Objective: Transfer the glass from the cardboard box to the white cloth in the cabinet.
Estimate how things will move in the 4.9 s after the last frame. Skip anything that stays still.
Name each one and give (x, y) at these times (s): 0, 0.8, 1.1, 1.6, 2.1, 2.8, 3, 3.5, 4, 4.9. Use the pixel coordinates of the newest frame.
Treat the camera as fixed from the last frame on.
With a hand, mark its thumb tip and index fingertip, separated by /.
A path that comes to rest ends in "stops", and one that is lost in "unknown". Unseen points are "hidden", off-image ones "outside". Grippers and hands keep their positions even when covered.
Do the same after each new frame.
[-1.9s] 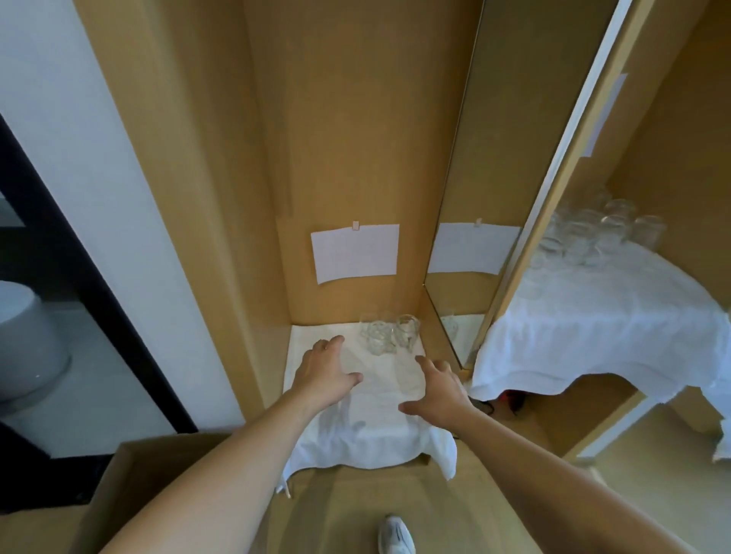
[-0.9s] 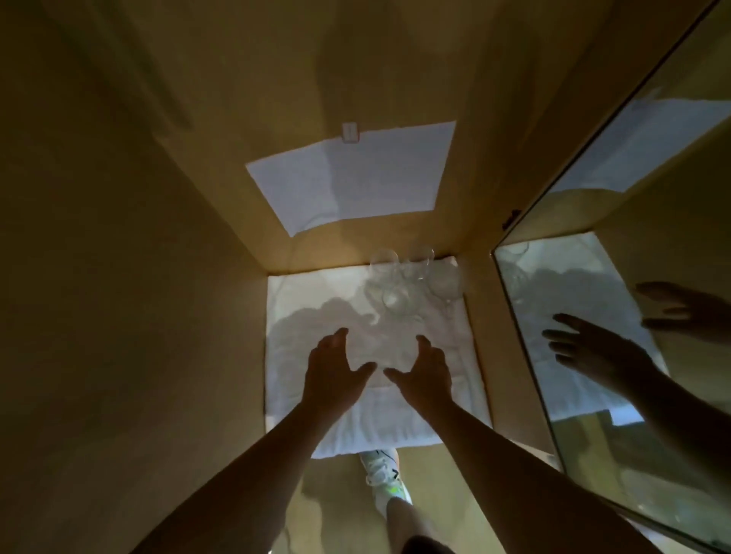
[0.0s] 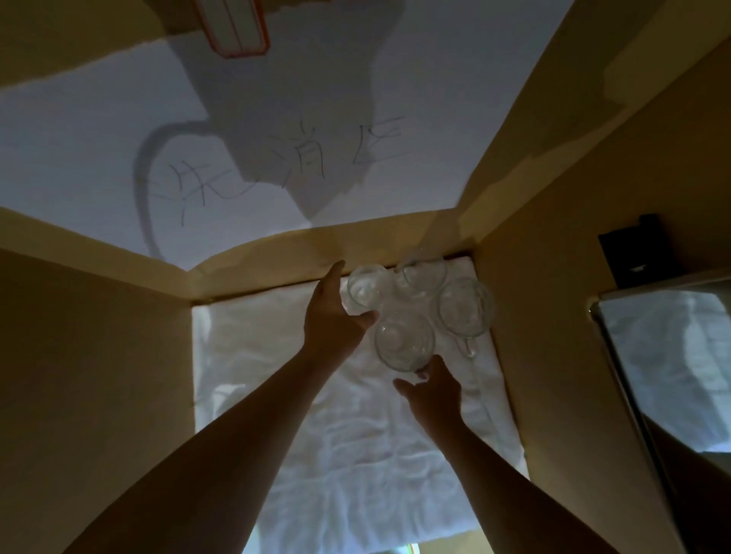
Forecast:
clear glass tumbler: (369, 288) (336, 323) (311, 351) hidden hidden hidden hidden hidden hidden hidden
dimpled glass mug: (404, 340) (415, 362) (437, 386) hidden hidden hidden hidden hidden hidden hidden
left hand: (379, 313)/(340, 262) (363, 359)/(317, 323) (352, 438)/(278, 387) unknown
right hand: (393, 383)/(416, 371) (405, 398)/(419, 422) (414, 432)/(432, 464) unknown

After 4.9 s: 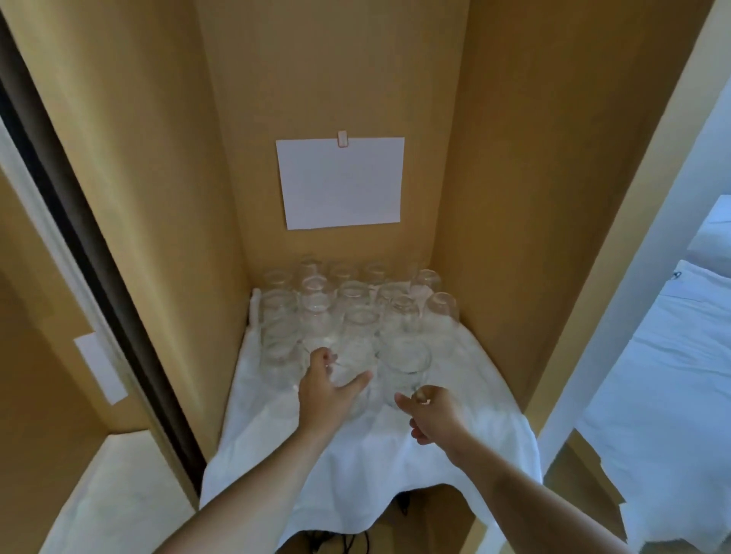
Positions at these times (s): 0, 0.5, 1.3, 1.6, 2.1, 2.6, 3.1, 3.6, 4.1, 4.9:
clear glass tumbler: (351, 375) (352, 377) (358, 340) (361, 350) (348, 364) (340, 371) (338, 373) (337, 374) (340, 372) (335, 369)
dimpled glass mug: (404, 369) (401, 372) (414, 371) (416, 371) (415, 370) (402, 370) (399, 380) (390, 379) (381, 375) (387, 372)
left hand: (372, 372)/(336, 354) (373, 379)/(335, 353) (370, 377)/(336, 332) (348, 376)/(347, 328) (340, 363)/(356, 338) (330, 370)/(356, 328) (334, 368)/(357, 322) (330, 366)/(355, 334) (332, 364)/(356, 331) (346, 382)/(336, 328)
right hand: (396, 395)/(417, 413) (421, 400)/(414, 370) (408, 405)/(400, 374) (410, 406)/(401, 376) (408, 406)/(404, 374) (403, 408)/(405, 375) (416, 376)/(376, 350) (394, 398)/(378, 335) (385, 392)/(371, 336) (377, 400)/(376, 334)

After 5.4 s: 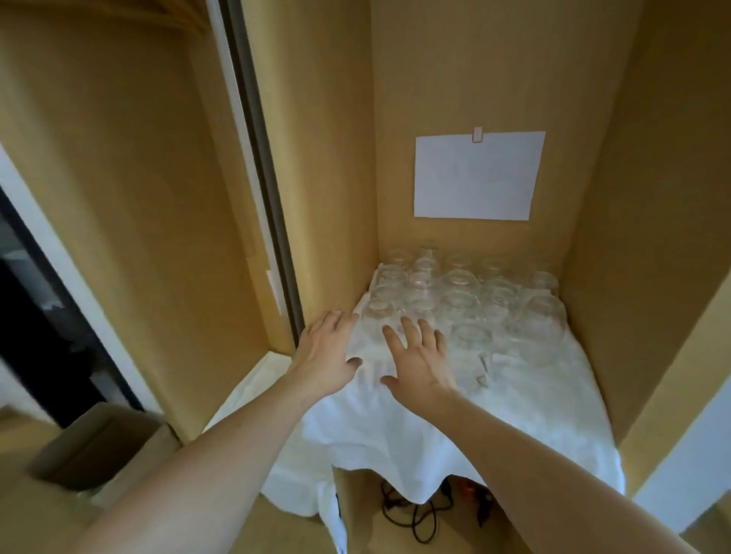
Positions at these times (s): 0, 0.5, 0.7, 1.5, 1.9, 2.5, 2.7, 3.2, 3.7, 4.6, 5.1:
clear glass tumbler: hidden hidden hidden (346, 369) (346, 369) (346, 369) (346, 369) (346, 369) (346, 369) (337, 372) (296, 361)
dimpled glass mug: hidden hidden hidden (354, 379) (354, 379) (354, 379) (354, 379) (354, 379) (354, 379) (337, 390) (310, 382)
left hand: (362, 355)/(355, 309) (198, 392)/(186, 343) (153, 414)/(144, 365) (173, 388)/(172, 353) (209, 381)/(211, 353) (264, 361)/(267, 342) (276, 363)/(279, 347) (305, 367)/(305, 356) (333, 368)/(329, 356) (331, 370)/(328, 355) (290, 361)/(288, 345)
right hand: (379, 372)/(387, 322) (236, 417)/(249, 362) (196, 436)/(214, 381) (196, 393)/(216, 356) (226, 389)/(245, 361) (268, 380)/(289, 364) (281, 378)/(304, 369) (303, 391)/(325, 391) (335, 388)/(355, 394) (326, 403)/(324, 408) (297, 392)/(296, 402)

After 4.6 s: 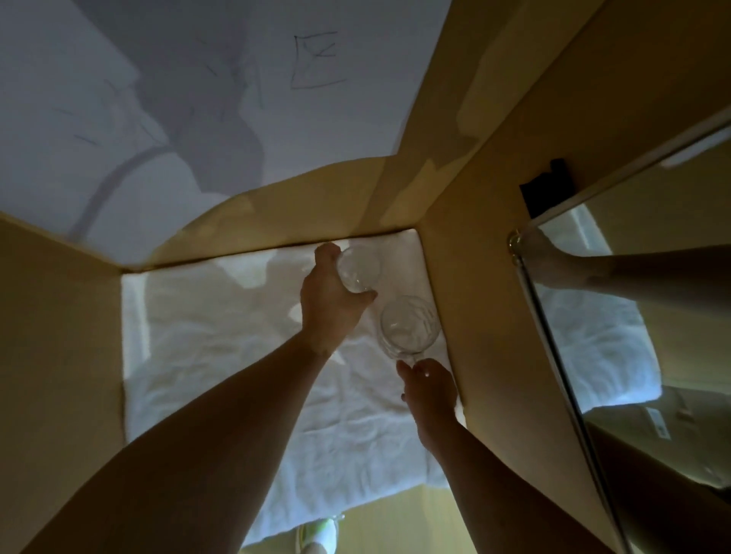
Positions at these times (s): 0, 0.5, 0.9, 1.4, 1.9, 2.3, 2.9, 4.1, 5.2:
clear glass tumbler: (358, 270) (310, 341) outside hidden hidden hidden hidden outside outside
dimpled glass mug: (408, 326) (408, 390) outside hidden hidden hidden hidden outside outside
left hand: (379, 292)/(340, 255) (347, 399)/(288, 342) outside unknown
right hand: (400, 360)/(406, 375) (397, 438)/(406, 455) outside unknown

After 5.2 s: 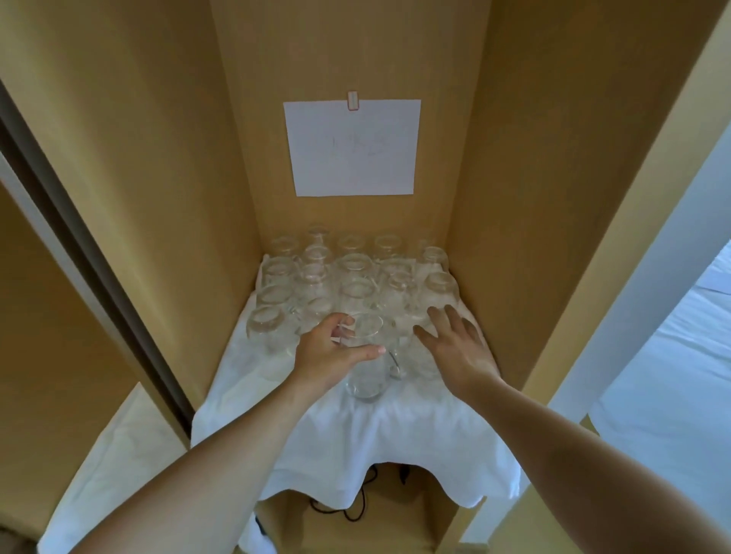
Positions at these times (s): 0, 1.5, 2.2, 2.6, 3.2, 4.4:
clear glass tumbler: (365, 358) (386, 303) (484, 310) (468, 336) (468, 334) (457, 316)
left hand: (383, 348)/(357, 325) (337, 290)/(314, 277) (378, 298)/(361, 284) (371, 296)/(356, 283) (378, 294)/(367, 280) (298, 252)/(296, 246)
right hand: (457, 355)/(421, 314) (402, 300)/(417, 273) (475, 339)/(467, 286) (467, 352)/(458, 302) (461, 352)/(460, 297) (309, 273)/(328, 240)

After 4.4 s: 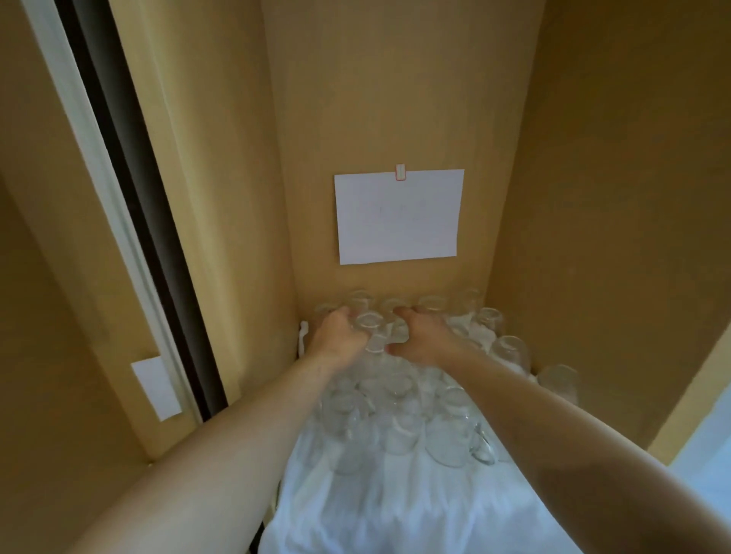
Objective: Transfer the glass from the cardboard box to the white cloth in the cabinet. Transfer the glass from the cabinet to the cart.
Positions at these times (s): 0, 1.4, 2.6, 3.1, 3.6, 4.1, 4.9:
dimpled glass mug: (326, 316) (327, 319) (339, 251) (358, 243) (422, 252) (722, 361) outside
clear glass tumbler: (360, 303) (357, 299) (398, 227) (462, 229) (563, 248) outside hidden
left hand: (374, 327)/(364, 318) (344, 320)/(342, 311) (348, 271)/(340, 233) (381, 242)/(332, 217) (402, 228)/(375, 248) outside/(623, 326) unknown
right hand: (382, 347)/(394, 309) (347, 307)/(352, 293) (380, 240)/(401, 200) (449, 254)/(493, 211) (542, 297)/(618, 222) outside unknown

